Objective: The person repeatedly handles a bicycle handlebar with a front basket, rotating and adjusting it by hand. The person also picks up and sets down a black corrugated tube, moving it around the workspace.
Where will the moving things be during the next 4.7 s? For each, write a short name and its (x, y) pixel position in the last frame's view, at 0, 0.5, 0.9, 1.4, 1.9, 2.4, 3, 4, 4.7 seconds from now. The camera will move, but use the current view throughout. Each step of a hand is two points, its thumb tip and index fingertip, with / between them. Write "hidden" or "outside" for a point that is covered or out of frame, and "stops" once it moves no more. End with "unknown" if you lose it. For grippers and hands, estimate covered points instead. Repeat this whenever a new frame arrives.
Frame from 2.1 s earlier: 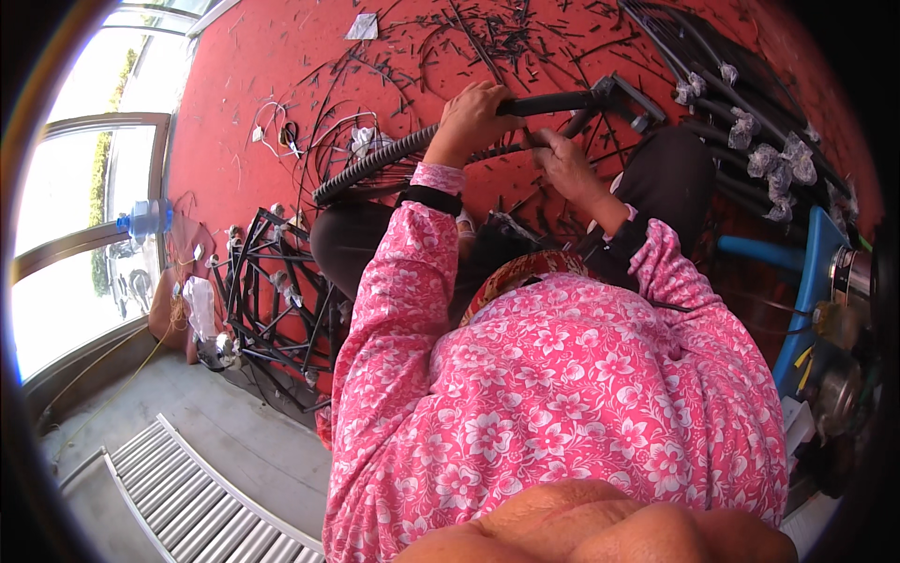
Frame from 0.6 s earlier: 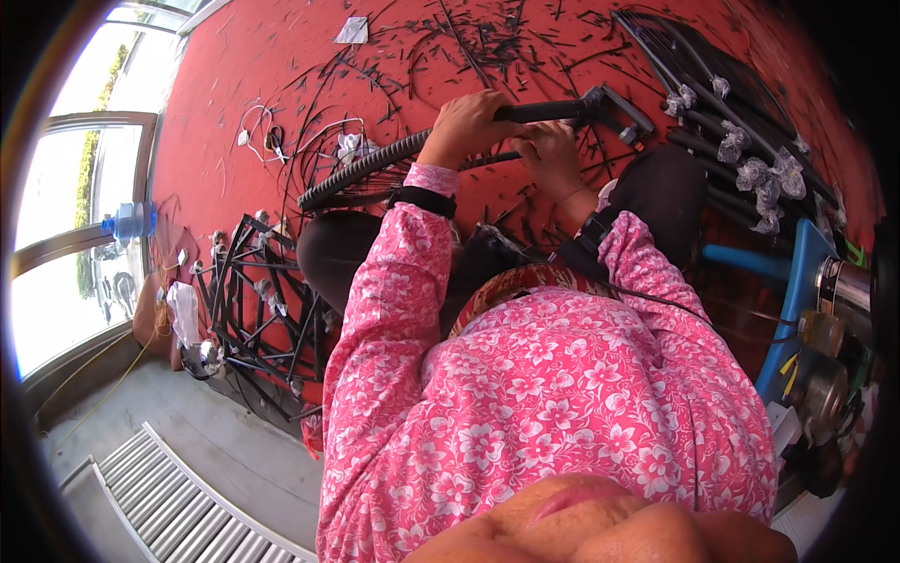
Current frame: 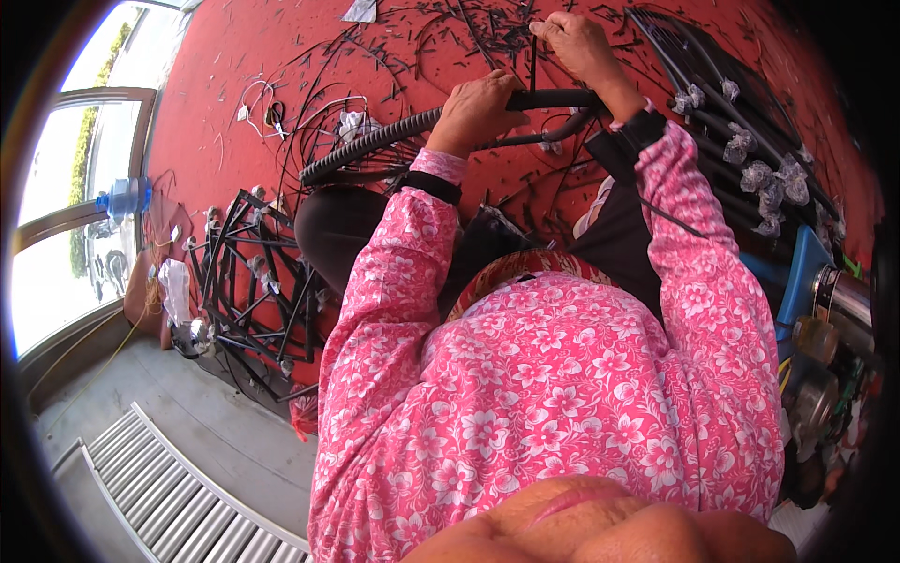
black tubular frame with woven strips: (422, 127) (424, 120) (428, 120) (378, 107) (321, 116) (292, 137) (322, 127) (194, 200) (276, 151)
long black plastic rattan strip: (533, 63) (531, 53) (529, 44) (527, 33) (488, 90) (498, 48) outside outside (442, 26)
left hand: (523, 117)/(518, 93) (528, 111)/(522, 81) (538, 109)/(532, 87) (471, 64)/(458, 45) (252, 83)/(239, 89) (221, 131)/(212, 138) (289, 114)/(271, 108) (57, 183)/(64, 144) (82, 146)/(83, 133)
right hand: (531, 30)/(545, 42) (507, 55)/(520, 49) (509, 57)/(525, 55) (560, 50)/(557, 40) (650, 205)/(654, 206) (797, 59)/(779, 50) outside outside (503, 75)/(488, 75)

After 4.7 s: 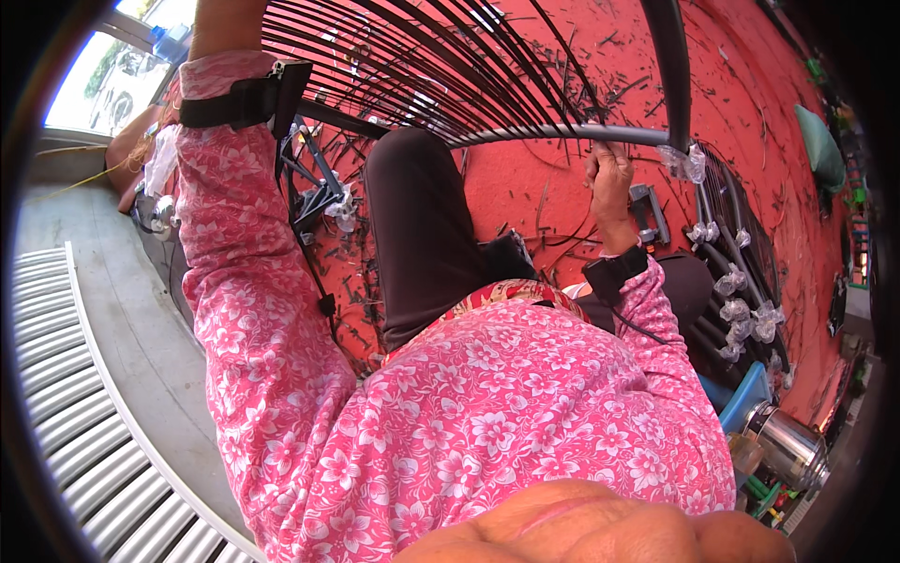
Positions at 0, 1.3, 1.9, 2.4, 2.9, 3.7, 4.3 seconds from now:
black tubular frame with woven strips: (443, 70) (507, 117) (535, 142) (534, 152) (534, 156) (537, 162) (535, 177)
long black plastic rattan strip: (579, 77) (711, 231) (675, 175) (685, 173) (662, 172) (639, 172) (618, 185)
left hand: outside (602, 134)/(595, 109) (615, 180)/(610, 157) (622, 192)/(613, 171) (622, 193)/(612, 178) (619, 207)/(619, 169) (606, 228)/(618, 205)
right hand: (599, 140)/(587, 133) (684, 148)/(662, 150) (709, 168)/(689, 166) (728, 176)/(716, 176) unknown

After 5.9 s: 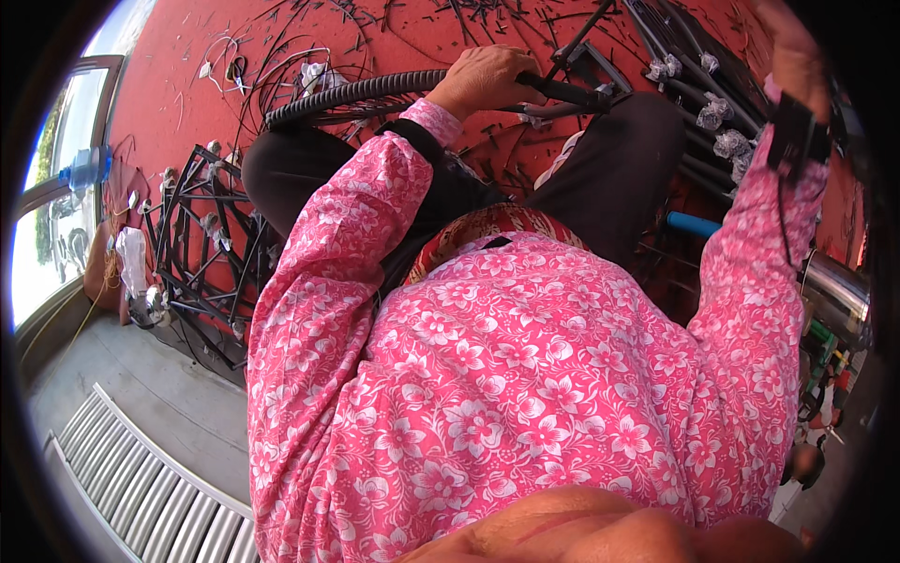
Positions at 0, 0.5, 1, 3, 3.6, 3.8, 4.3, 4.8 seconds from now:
black tubular frame with woven strips: (422, 84) (426, 84) (425, 88) (432, 64) (455, 81) (472, 81) (429, 60) (430, 74)
long black plastic rattan strip: hidden hidden (537, 52) (559, 43) hidden hidden hidden hidden
left hand: (540, 100)/(533, 80) (542, 99)/(533, 77) (530, 94)/(518, 69) (556, 79)/(542, 60) (505, 13)/(497, 8) (534, 23)/(531, 12) (554, 65)/(562, 44) (476, 27)/outside

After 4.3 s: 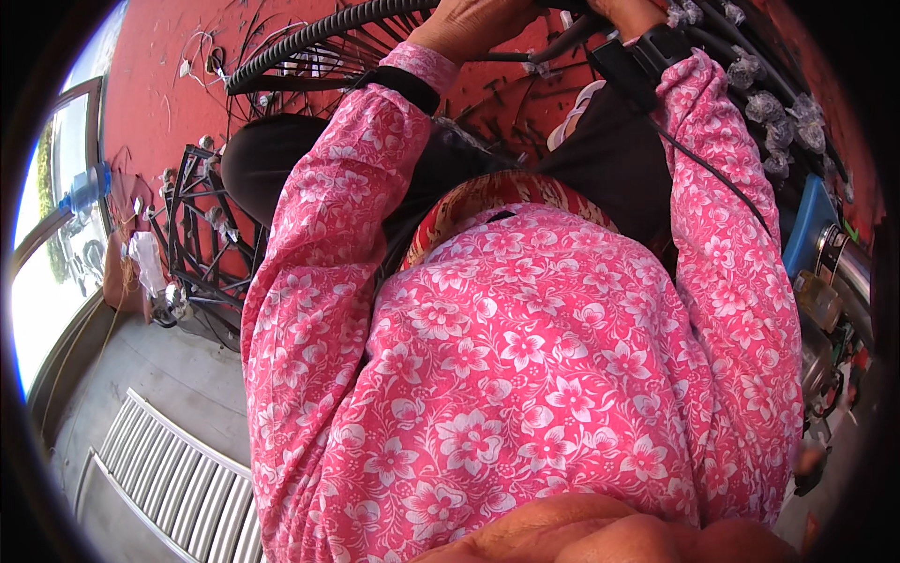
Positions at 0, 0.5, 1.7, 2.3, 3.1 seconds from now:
black tubular frame with woven strips: (394, 21) (393, 37) (244, 63) (212, 72) (284, 7)
long black plastic rattan strip: hidden hidden (476, 3) (496, 20) outside
left hand: (542, 9)/outside outside (149, 51)/(140, 17) (160, 29)/(154, 8) unknown
right hand: outside outside (554, 35)/(541, 45) (506, 49)/(516, 51) outside

